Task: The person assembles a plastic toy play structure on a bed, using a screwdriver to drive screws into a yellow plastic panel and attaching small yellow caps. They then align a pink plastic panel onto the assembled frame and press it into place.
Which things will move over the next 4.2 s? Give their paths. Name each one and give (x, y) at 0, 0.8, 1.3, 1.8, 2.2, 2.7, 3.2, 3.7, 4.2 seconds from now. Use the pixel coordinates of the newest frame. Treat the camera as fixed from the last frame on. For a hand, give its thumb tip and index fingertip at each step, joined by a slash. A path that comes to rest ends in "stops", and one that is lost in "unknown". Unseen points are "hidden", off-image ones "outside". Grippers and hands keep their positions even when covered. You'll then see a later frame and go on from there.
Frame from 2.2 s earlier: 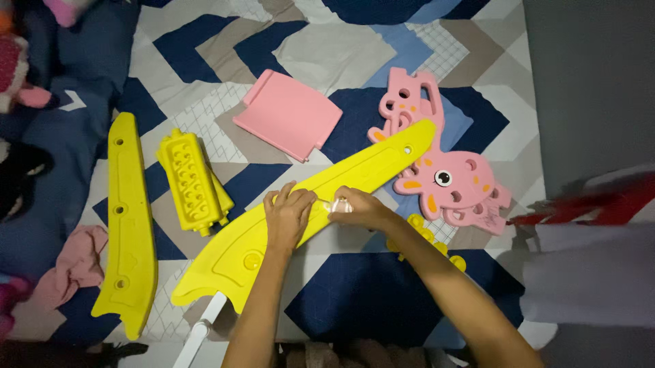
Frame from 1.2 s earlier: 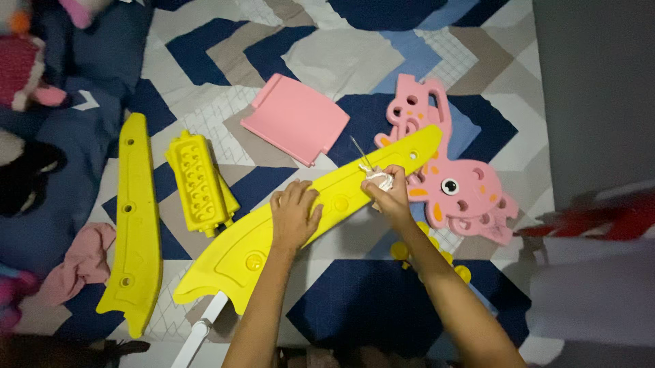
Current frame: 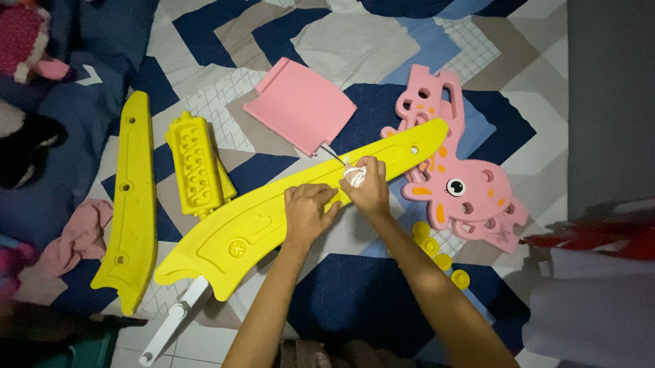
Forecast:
screwdriver with white wrapped handle: (350, 171) (350, 169) (350, 169) (353, 170) (355, 173) (376, 191) (364, 200) (359, 195) (366, 184)
left hand: (336, 206)/(335, 194) (334, 204)/(331, 186) (334, 198)/(326, 183) (337, 200)/(330, 191) (333, 206)/(303, 168) (310, 226)/(277, 176) stops
right hand: (342, 181)/(361, 162) (344, 178)/(361, 161) (343, 178)/(361, 159) (345, 181)/(362, 162) (350, 182)/(364, 163) (374, 203)/(381, 181) (363, 206)/(367, 192) (358, 202)/(362, 187) (361, 187)/(379, 172)

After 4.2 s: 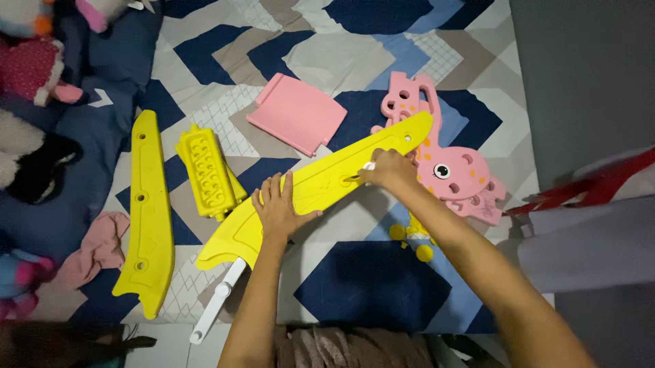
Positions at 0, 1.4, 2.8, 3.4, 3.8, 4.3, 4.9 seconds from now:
right hand: (361, 174)/(375, 161) (371, 184)/(368, 165) (374, 191)/(361, 176) (368, 181)/(376, 167) (375, 194)/(359, 179) (363, 188)/(370, 169) (375, 192)/(361, 181)

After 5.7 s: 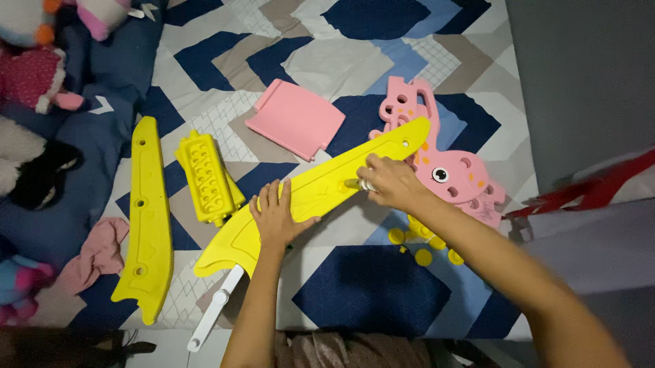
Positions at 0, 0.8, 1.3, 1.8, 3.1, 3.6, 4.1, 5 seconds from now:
screwdriver with white wrapped handle: (363, 184) (369, 185) (332, 206) (342, 212) (367, 178) (362, 188) (365, 183) (363, 190)
left hand: (320, 220)/(286, 181) (321, 220)/(286, 181) (306, 210)/(304, 205) (309, 213)/(304, 210) (317, 222)/(287, 183) stops
right hand: (371, 197)/(364, 178) (364, 197)/(368, 173) (328, 211)/(331, 196) (341, 209)/(346, 202) (365, 178)/(378, 171) (363, 194)/(364, 184) (362, 189)/(372, 174) (363, 196)/(360, 184)

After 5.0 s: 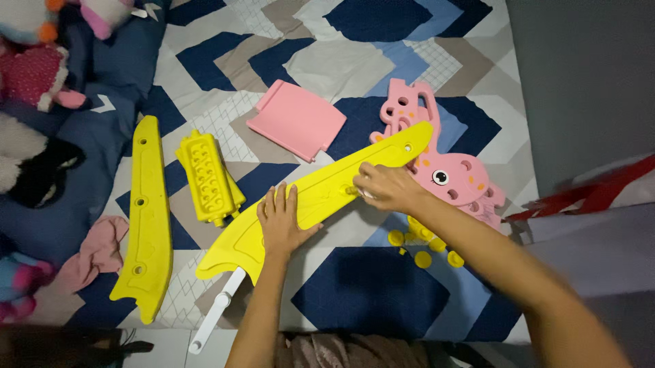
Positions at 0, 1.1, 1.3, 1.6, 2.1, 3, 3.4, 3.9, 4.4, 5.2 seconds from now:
curved yellow slide panel with white base: (311, 201) (311, 201) (311, 201) (311, 201) (310, 198) (311, 201) (311, 203) (312, 203) (309, 211) (301, 186)
screwdriver with white wrapped handle: (363, 191) (363, 190) (363, 185) (367, 185) (367, 186) (358, 186) (365, 181) (370, 186) (427, 215) (390, 244)
yellow plastic screw: (346, 191) (346, 190) (346, 191) (346, 191) (346, 186) (346, 187) (347, 191) (350, 194) (363, 174) (363, 174)
left hand: (321, 226)/(292, 186) (320, 227)/(292, 187) (321, 227)/(292, 187) (321, 228)/(293, 187) (318, 226)/(291, 186) (320, 227)/(293, 187) (322, 227)/(294, 188) (317, 231)/(292, 187) (338, 217)/(319, 168) (358, 186)/(340, 139)
right hand: (363, 197)/(360, 185) (367, 196)/(364, 183) (359, 194)/(369, 182) (363, 194)/(374, 183) (366, 192)/(368, 176) (358, 191)/(357, 175) (361, 185)/(371, 173) (360, 196)/(375, 184) (407, 210)/(419, 207) (384, 246)/(390, 243)

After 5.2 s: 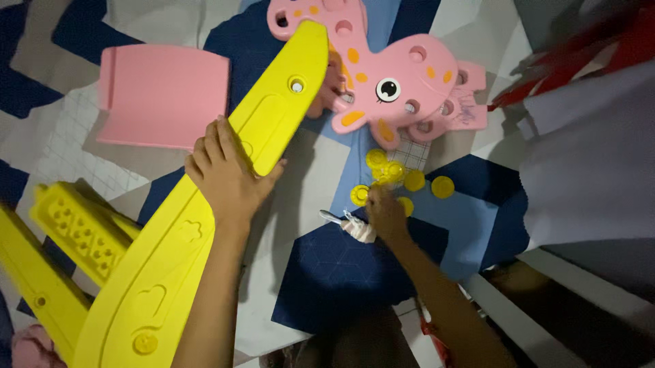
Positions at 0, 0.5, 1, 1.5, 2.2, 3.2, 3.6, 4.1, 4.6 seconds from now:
curved yellow slide panel with white base: (202, 210) (206, 217) (219, 213) (206, 247) (194, 265) (214, 270) stops
yellow plastic screw: hidden hidden (327, 73) (322, 113) (334, 130) (316, 141) (314, 141) stops
left hand: (284, 163)/(219, 116) (286, 169)/(222, 122) (290, 173)/(237, 124) (277, 209)/(236, 158) (285, 183)/(246, 146) (308, 203)/(265, 155) (301, 198)/(261, 152) stops
right hand: (362, 198)/(367, 191) (374, 181)/(374, 179) (326, 67)/(319, 71) (330, 103)/(320, 113) (340, 119)/(329, 131) (308, 137)/(310, 132) (310, 138)/(313, 131) (317, 154)/(316, 135) (316, 152)/(310, 144)

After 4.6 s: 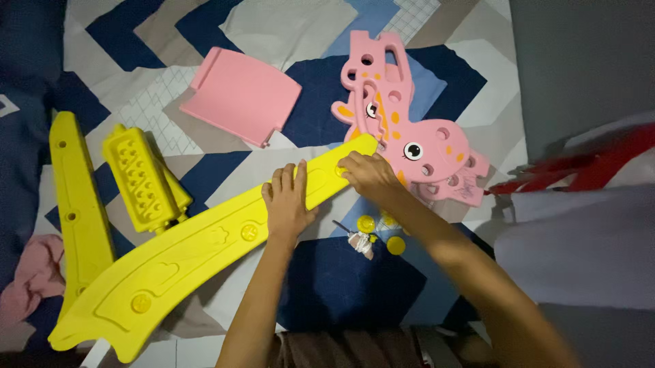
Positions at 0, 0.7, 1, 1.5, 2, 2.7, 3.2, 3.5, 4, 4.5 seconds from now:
curved yellow slide panel with white base: (227, 236) (228, 235) (226, 236) (229, 238) (229, 238) (227, 237) (221, 234) (213, 233) (210, 233) (225, 223)
screwdriver with white wrapped handle: (356, 239) (356, 239) (356, 239) (356, 239) (356, 239) (356, 239) (356, 239) (351, 239) (364, 227) (387, 170)
left hand: (316, 211)/(301, 162) (316, 210)/(301, 161) (315, 211)/(300, 162) (318, 213)/(304, 163) (318, 214)/(303, 164) (317, 212)/(302, 162) (312, 208)/(296, 159) (308, 208)/(290, 157) (308, 207)/(288, 157) (303, 214)/(281, 168)
right hand: (342, 176)/(341, 168) (340, 176)/(345, 166) (334, 174)/(353, 169) (338, 178)/(347, 167) (344, 177)/(344, 167) (338, 176)/(343, 165) (362, 195)/(366, 195) (349, 254)/(352, 230) (354, 226)/(359, 221) (396, 182)/(391, 156)

